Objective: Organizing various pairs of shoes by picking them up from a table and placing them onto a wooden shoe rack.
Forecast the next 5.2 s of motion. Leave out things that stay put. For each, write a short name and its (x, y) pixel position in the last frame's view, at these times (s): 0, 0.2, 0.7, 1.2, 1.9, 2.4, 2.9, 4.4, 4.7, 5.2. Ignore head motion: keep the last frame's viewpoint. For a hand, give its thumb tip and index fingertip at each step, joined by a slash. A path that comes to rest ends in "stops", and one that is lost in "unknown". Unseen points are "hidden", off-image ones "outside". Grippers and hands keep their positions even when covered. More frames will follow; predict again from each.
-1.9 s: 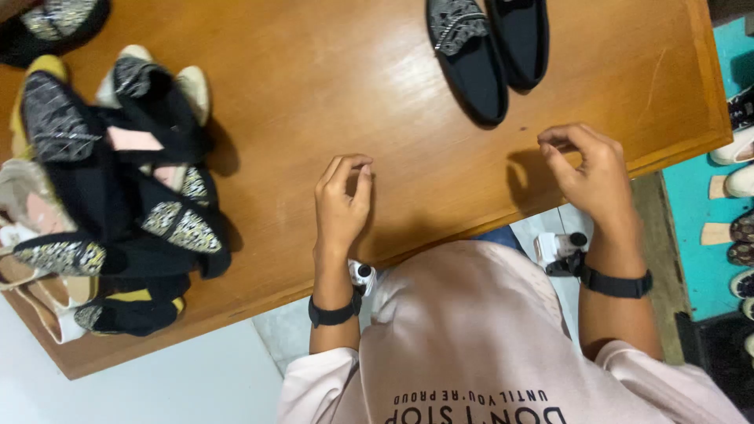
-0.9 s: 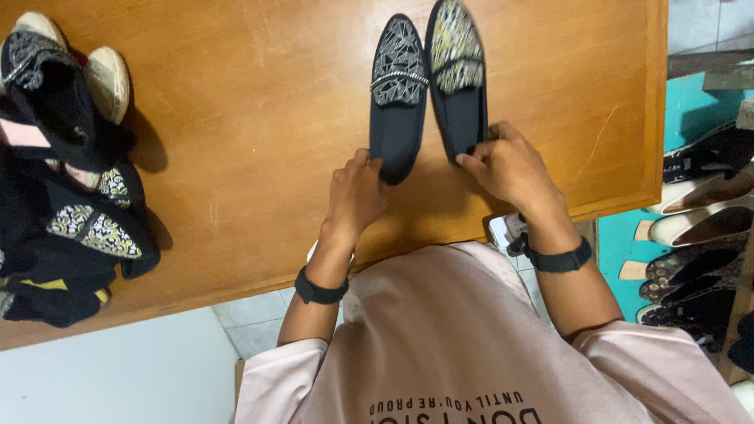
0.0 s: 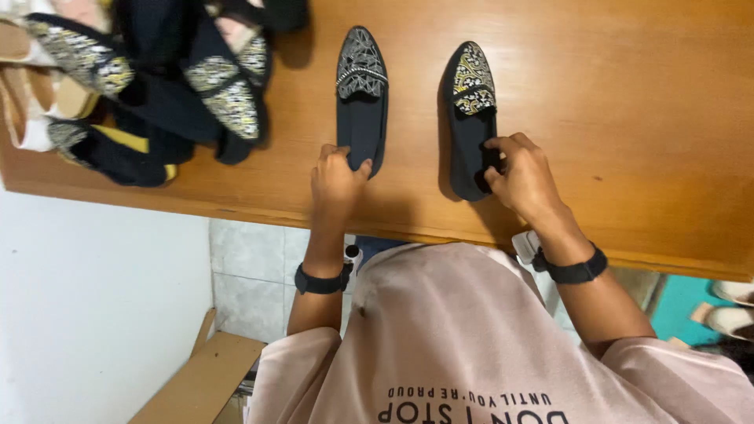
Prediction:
black loafer with silver geometric pattern: (362, 100) (319, 104) (312, 115) stops
black loafer with gold swirl pattern: (471, 118) (408, 124) (363, 131) stops
cream ballet flat with white toe and bow: (24, 108) (24, 108) (24, 108) (24, 108) (24, 108) (14, 95) (53, 95) outside outside outside
cream ballet flat with white toe and bow: (24, 42) (24, 42) (24, 42) (24, 42) (24, 42) (2, 33) (37, 36) outside outside (112, 97)
left hand: (367, 161)/(346, 148) (322, 163)/(303, 149) (231, 193)/(224, 168) (116, 220)/(106, 204) outside (14, 128)/(9, 125) (50, 129)/(44, 124) outside outside (20, 165)/outside
right hand: (489, 167)/(486, 142) (425, 164)/(421, 139) (378, 172)/(379, 154) (255, 173)/(255, 156) outside (20, 63)/(7, 37) (52, 37)/(36, 14) outside outside (77, 202)/(77, 156)

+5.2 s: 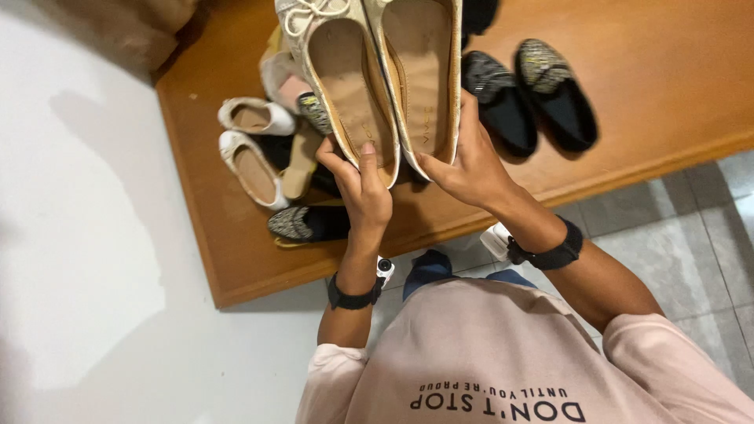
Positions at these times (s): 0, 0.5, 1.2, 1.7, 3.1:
cream ballet flat with white toe and bow: (342, 85) outside outside outside hidden
cream ballet flat with white toe and bow: (418, 73) outside outside outside hidden
left hand: (366, 146)/(343, 130) (722, 183)/(696, 137) outside outside outside
right hand: (418, 155)/(445, 86) outside outside outside unknown

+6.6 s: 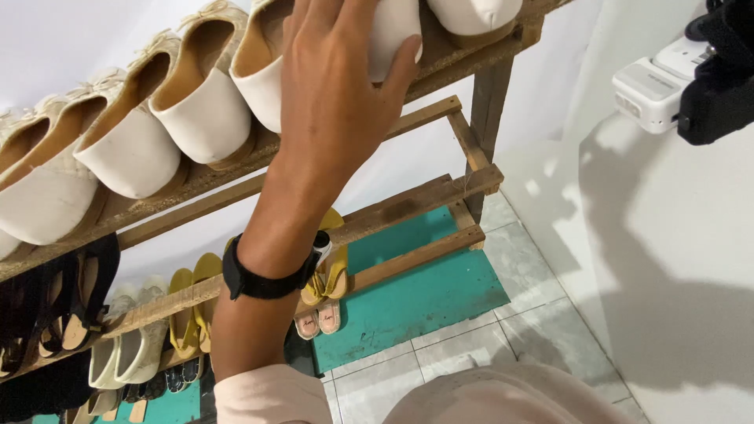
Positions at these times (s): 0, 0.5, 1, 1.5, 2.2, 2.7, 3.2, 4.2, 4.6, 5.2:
cream ballet flat with white toe and bow: (390, 35) (348, 75) (308, 114) hidden hidden hidden hidden hidden hidden hidden

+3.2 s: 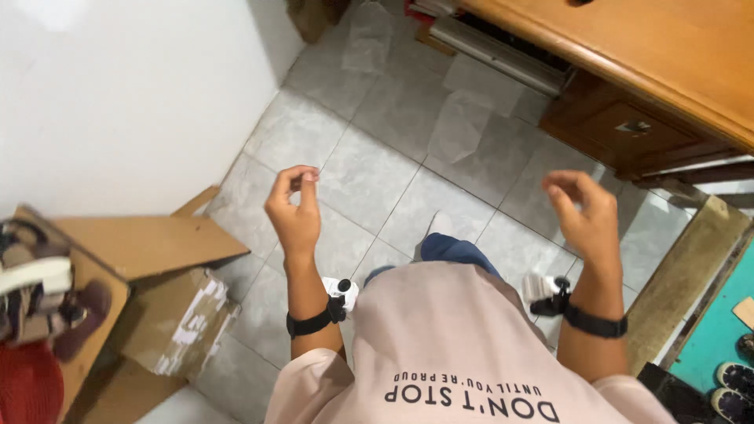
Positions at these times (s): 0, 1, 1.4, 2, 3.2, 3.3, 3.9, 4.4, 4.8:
left hand: (308, 172)/(311, 170) outside outside outside outside outside outside outside outside
right hand: (555, 185)/(554, 176) outside outside outside outside outside outside outside outside

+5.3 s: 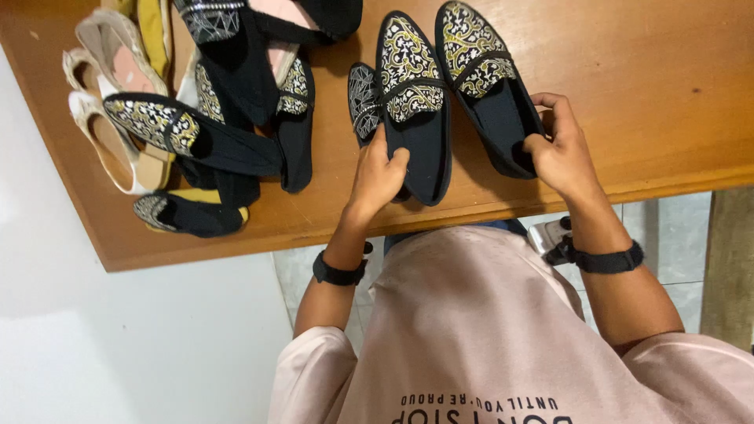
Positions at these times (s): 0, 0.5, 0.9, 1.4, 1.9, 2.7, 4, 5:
black loafer with gold swirl pattern: (490, 90) (547, 154) (695, 290) outside outside outside outside outside
black loafer with gold swirl pattern: (413, 108) (461, 138) (614, 252) outside outside outside outside outside
left hand: (401, 149)/(395, 123) (439, 192)/(429, 149) (570, 287)/(580, 247) outside outside outside outside outside
right hand: (531, 142)/(533, 107) (531, 222)/(568, 189) (620, 325)/(680, 319) outside outside outside outside outside

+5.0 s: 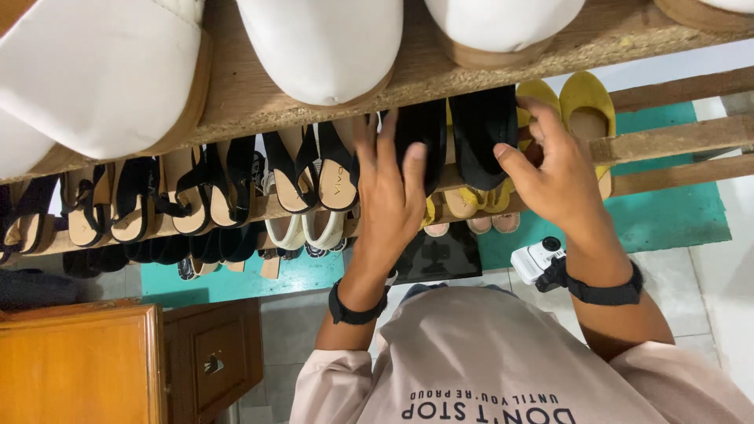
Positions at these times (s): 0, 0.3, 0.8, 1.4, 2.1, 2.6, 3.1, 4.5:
left hand: (422, 148)/(393, 111) (449, 170)/(411, 128) (447, 167)/(413, 129) (421, 233)/(404, 204) outside outside outside outside
right hand: (499, 151)/(520, 104) (505, 150)/(522, 106) (499, 147)/(519, 107) (537, 179)/(553, 146) (406, 378)/(399, 373) outside outside outside

